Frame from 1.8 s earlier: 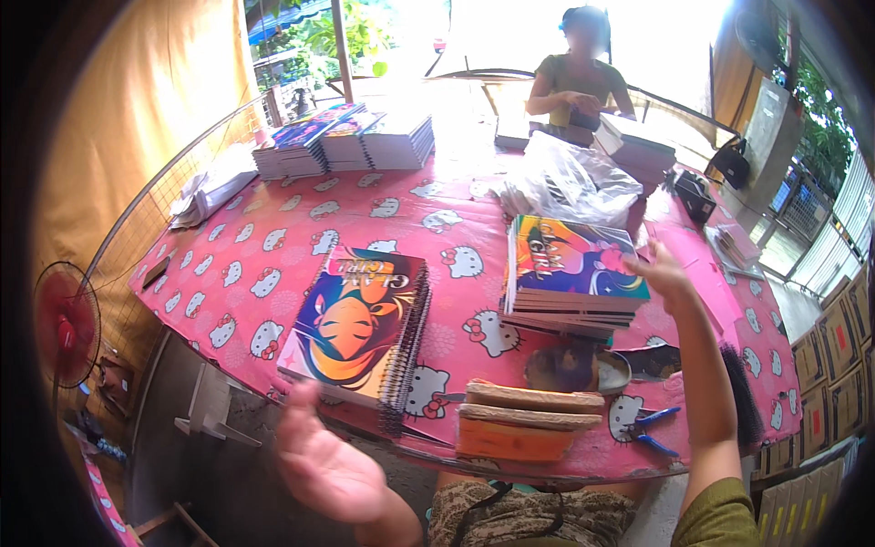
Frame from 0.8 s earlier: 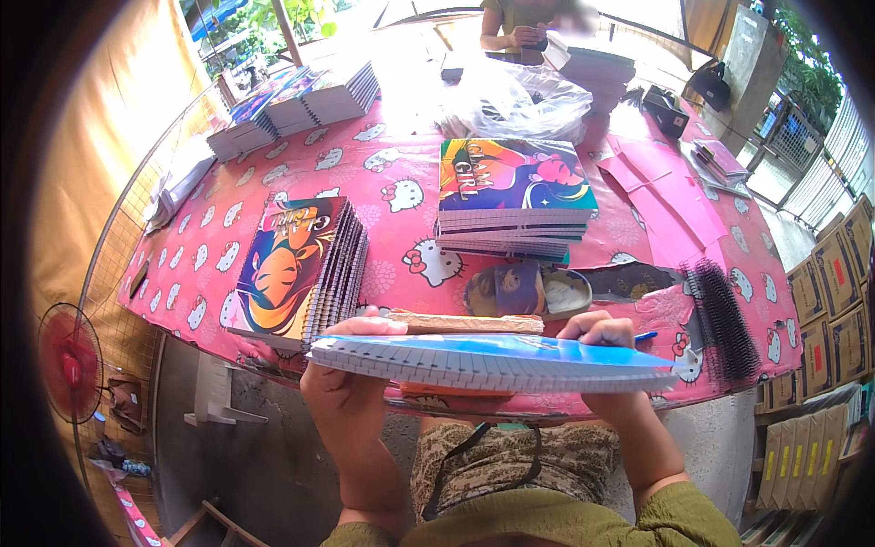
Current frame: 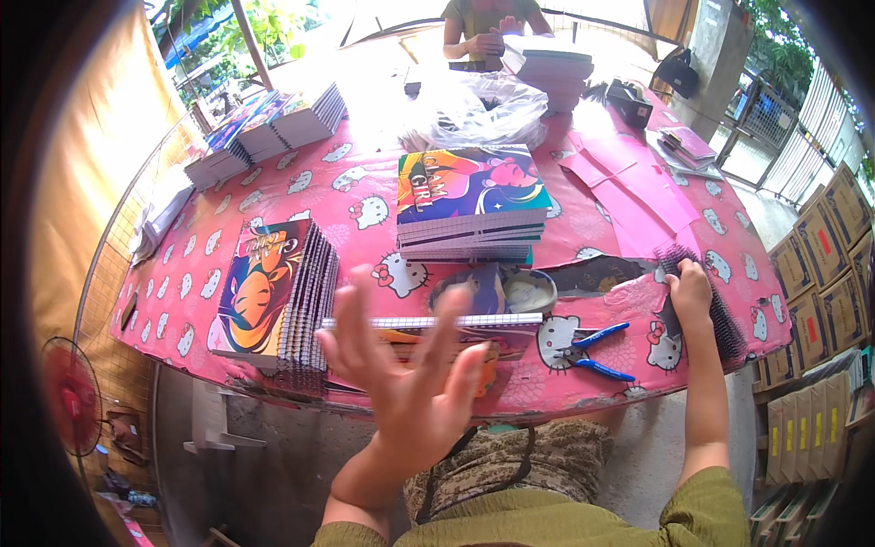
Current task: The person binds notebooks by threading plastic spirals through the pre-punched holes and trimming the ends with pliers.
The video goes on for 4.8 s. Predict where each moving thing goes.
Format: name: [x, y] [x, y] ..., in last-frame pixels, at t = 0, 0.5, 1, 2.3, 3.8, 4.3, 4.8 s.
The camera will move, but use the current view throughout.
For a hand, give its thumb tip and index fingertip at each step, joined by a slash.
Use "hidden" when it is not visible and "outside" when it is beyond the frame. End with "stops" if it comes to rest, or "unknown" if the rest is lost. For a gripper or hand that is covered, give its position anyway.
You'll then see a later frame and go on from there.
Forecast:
black plastic spiral coil: hidden hidden [550, 310] [522, 330] [497, 317] [486, 313] [473, 317]
blue-grey handheld coil spinning tool: [472, 291] [472, 291] [472, 291] [480, 285] [471, 253] [472, 279] [407, 304]
left hand: [473, 347]/[435, 288] [505, 328]/[495, 315] [510, 339]/[493, 324] [511, 345]/[484, 295] [397, 326]/[355, 309] [399, 326]/[362, 307] [405, 327]/[371, 321]
right hand: [669, 277]/[680, 270] [673, 258]/[673, 247] [570, 314]/[566, 291] [535, 306]/[530, 287] [466, 294]/[434, 262] [516, 289]/[507, 267] [396, 327]/[431, 199]

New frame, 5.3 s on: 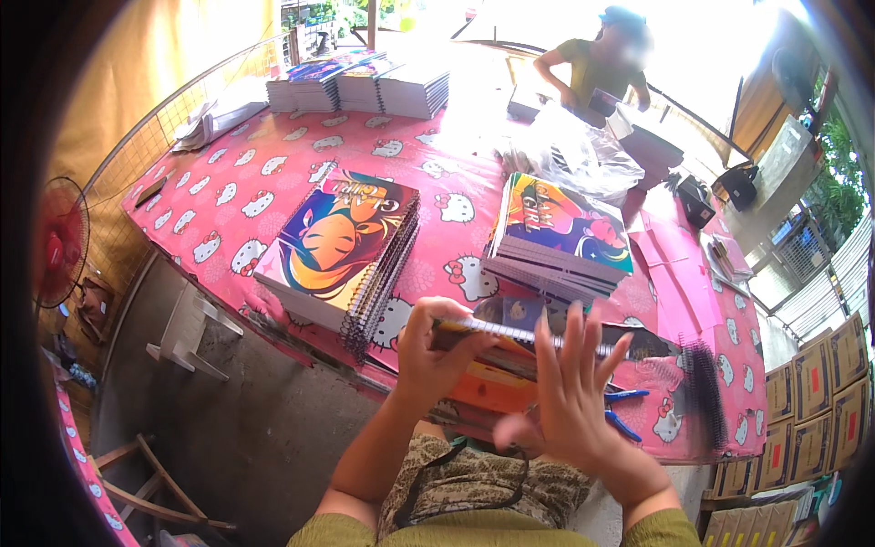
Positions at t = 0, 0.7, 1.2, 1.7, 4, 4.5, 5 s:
Glam Girl notebook: [520, 345] [526, 350] [528, 347] [524, 341] [340, 235] stops
Glam Girl notebook: [566, 223] [566, 223] [566, 223] [566, 223] [579, 231] [530, 306] [476, 318]
black plastic spiral coil: [554, 342] [581, 353] [560, 345] [538, 335] hidden hidden hidden
blue-grey handheld coil spinning tool: [509, 312] [534, 277] [532, 279] [507, 293] [534, 304] stops
left hand: [486, 336]/[458, 307] [499, 346]/[475, 325] [466, 331]/[446, 296] [440, 327]/[435, 301] [276, 255]/[229, 224] [464, 310]/[453, 276] [448, 348]/[408, 297]
right hand: [493, 420]/[545, 330] [558, 311]/[566, 290] [535, 301]/[534, 274] [542, 316]/[540, 295] [621, 253]/[637, 248] [572, 346]/[594, 309] [522, 379]/[549, 318]

